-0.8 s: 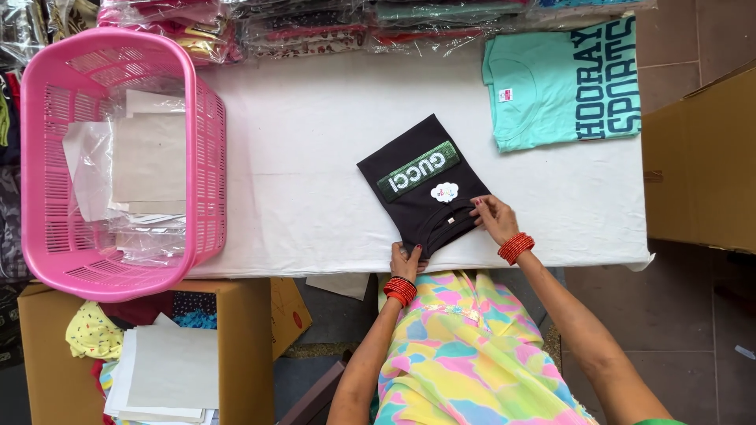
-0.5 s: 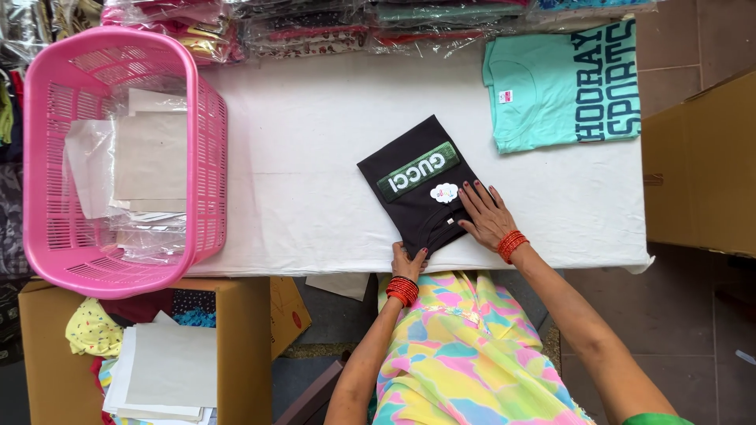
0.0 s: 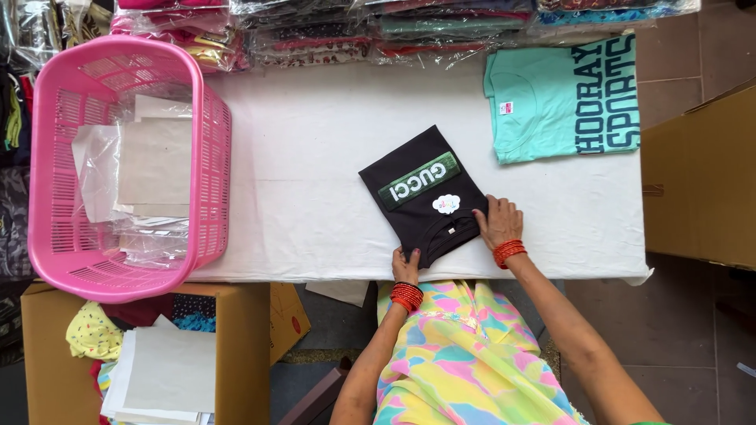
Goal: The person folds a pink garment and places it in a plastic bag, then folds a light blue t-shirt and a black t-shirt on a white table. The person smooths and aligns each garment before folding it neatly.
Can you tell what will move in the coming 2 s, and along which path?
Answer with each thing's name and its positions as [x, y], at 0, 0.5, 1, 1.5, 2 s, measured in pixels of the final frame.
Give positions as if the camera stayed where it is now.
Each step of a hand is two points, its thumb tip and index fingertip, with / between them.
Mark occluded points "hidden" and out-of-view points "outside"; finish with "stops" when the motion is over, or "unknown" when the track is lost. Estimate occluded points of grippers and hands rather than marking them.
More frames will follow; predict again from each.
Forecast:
black Gucci t-shirt: [425, 196] [433, 201] [432, 212] stops
left hand: [414, 248]/[409, 247] [429, 263]/[419, 265] [179, 199]/[177, 194] [198, 217]/[168, 201] [175, 191]/[173, 187]
right hand: [475, 209]/[490, 196] [476, 209]/[488, 208] [519, 220]/[512, 228] [494, 250]/[488, 254] [483, 254]/[478, 256]

